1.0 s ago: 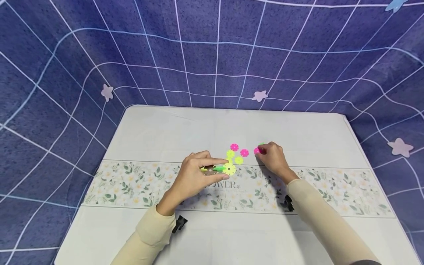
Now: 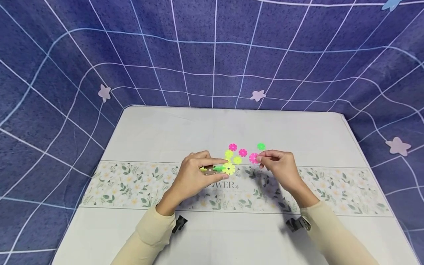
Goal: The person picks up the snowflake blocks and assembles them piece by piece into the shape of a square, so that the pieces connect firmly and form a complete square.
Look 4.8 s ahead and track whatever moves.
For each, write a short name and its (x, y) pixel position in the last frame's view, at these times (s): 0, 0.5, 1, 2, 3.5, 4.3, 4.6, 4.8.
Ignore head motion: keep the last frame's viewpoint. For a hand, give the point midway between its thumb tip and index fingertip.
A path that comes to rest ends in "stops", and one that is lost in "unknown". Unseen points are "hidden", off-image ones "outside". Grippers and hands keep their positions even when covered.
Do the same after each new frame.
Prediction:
multicolored snowflake block chain: (212, 169) (214, 169) (214, 171) (215, 171) (207, 176) (207, 174) (208, 173) (210, 172)
yellow snowflake block: (229, 169) (232, 168) (232, 169) (232, 171) (212, 163) (211, 160) stops
pink snowflake block: (254, 158) (248, 168) (243, 170) (242, 170) (216, 158) (214, 154) stops
green snowflake block: (261, 146) (261, 146) (261, 146) (261, 146) (261, 146) (260, 149) (254, 147) (244, 150)
left hand: (222, 171) (226, 169) (226, 171) (228, 172) (208, 158) (207, 155) stops
right hand: (253, 158) (248, 169) (243, 172) (241, 171) (264, 145) (259, 148) (253, 147) (244, 150)

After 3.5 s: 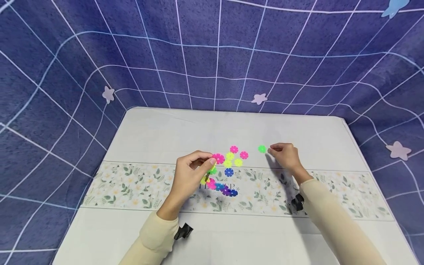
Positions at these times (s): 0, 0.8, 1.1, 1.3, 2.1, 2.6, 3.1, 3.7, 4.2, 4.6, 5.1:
multicolored snowflake block chain: (209, 177) (209, 176) (210, 175) (212, 174) (222, 176) (223, 175) (222, 174) (222, 174) (218, 175) (214, 179) (210, 182)
yellow snowflake block: (214, 165) (213, 162) (214, 161) (216, 161) (224, 166) (225, 168) (224, 169) (223, 168) hidden hidden hidden
pink snowflake block: (218, 159) (216, 155) (216, 154) (218, 154) (224, 159) (225, 161) (226, 163) (225, 162) (217, 168) (212, 167) (209, 170)
green snowflake block: (262, 149) (261, 152) (257, 149) (248, 151) (238, 158) (238, 160) (238, 162) (236, 162) (226, 166) (222, 165) (218, 167)
left hand: (211, 160) (209, 157) (209, 155) (211, 155) (218, 161) (219, 162) (221, 163) (221, 163) (223, 169) (218, 169) (216, 172)
right hand: (265, 148) (260, 151) (255, 149) (246, 152) (237, 161) (237, 163) (236, 164) (235, 162) (227, 167) (235, 157) (243, 154)

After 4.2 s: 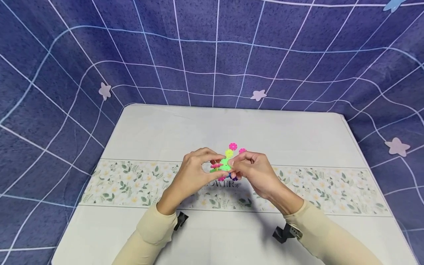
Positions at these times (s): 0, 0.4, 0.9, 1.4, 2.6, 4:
multicolored snowflake block chain: (217, 172) (213, 177) (209, 179) (210, 179) (215, 181) (217, 183)
pink snowflake block: (242, 151) (242, 151) (242, 151) (243, 150) (237, 164) (236, 169)
right hand: (226, 164) (233, 154) (242, 151) (239, 152) (238, 167) (234, 173)

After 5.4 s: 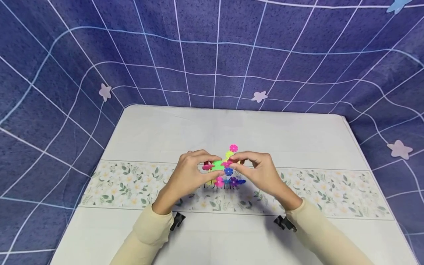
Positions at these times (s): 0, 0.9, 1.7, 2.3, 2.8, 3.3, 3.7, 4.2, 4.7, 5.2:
multicolored snowflake block chain: (212, 179) (211, 180) (212, 181) (214, 178) (214, 178) (213, 178) (213, 179) (210, 179) (201, 177) (200, 178)
green snowflake block: (218, 166) (215, 166) (216, 165) (217, 167) (219, 168) (218, 170) (212, 171) (209, 171) (199, 168) (199, 168)
pink snowflake block: (228, 164) (225, 165) (226, 164) (227, 166) (229, 168) (228, 169) (222, 170) (219, 170) (208, 165) (208, 166)
yellow snowflake block: hidden (239, 160) (246, 151) (240, 166) (239, 168) (238, 170) (231, 171) (228, 171) (218, 164) (218, 165)
right hand: (228, 162) (234, 162) (245, 153) (240, 166) (240, 169) (238, 170) (231, 170) (229, 168) (232, 157) (229, 147)

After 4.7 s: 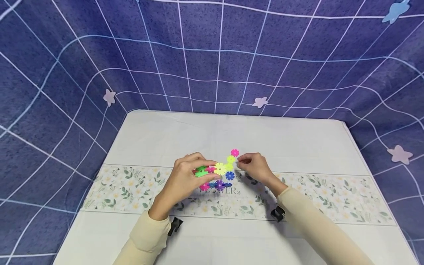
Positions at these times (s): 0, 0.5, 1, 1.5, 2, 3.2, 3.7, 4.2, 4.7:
multicolored snowflake block chain: (203, 181) (203, 182) (201, 182) (206, 182) (207, 183) (205, 186) (209, 192) (214, 193) (219, 191)
yellow snowflake block: (220, 169) (220, 169) (218, 169) (223, 169) (224, 170) (220, 172) (220, 176) (212, 175) (207, 170)
pink snowflake block: (235, 152) (235, 152) (242, 151) (236, 168) (236, 169) (230, 171) (227, 171) (220, 169) (212, 163)
left hand: (214, 172) (214, 172) (212, 172) (216, 172) (218, 173) (218, 175) (220, 173) (211, 170) (204, 165)
right hand: (234, 161) (230, 152) (240, 150) (235, 169) (233, 171) (227, 172) (225, 172) (234, 153) (227, 158)

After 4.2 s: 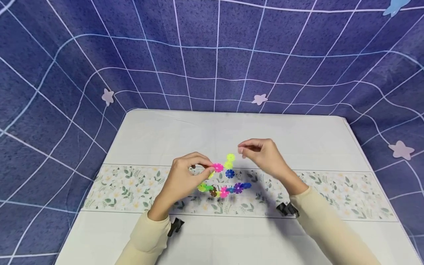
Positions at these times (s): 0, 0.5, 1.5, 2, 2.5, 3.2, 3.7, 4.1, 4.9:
multicolored snowflake block chain: (213, 191) (218, 190) (218, 182) (226, 177) (230, 174) (229, 171) (227, 169) (212, 168) (224, 179)
yellow snowflake block: (202, 188) (203, 184) (204, 176) (210, 176) (215, 174) (217, 171) (218, 169) (215, 173) (210, 181)
yellow snowflake block: (211, 174) (206, 169) (205, 165) (209, 163) (214, 165) hidden hidden hidden hidden
pink snowflake block: (217, 168) (210, 162) (209, 159) (211, 156) (215, 158) (217, 160) (215, 159) (211, 166) (202, 165)
yellow snowflake block: (231, 158) (231, 157) (241, 146) (228, 157) (229, 160) (227, 159) (224, 158) (221, 164) (211, 163)
left hand: (210, 169) (203, 164) (201, 159) (203, 159) (208, 160) (210, 162) (210, 160) (216, 165) (208, 165)
right hand: (233, 152) (227, 156) (239, 147) (228, 157) (228, 159) (227, 159) (224, 158) (220, 162) (237, 146)

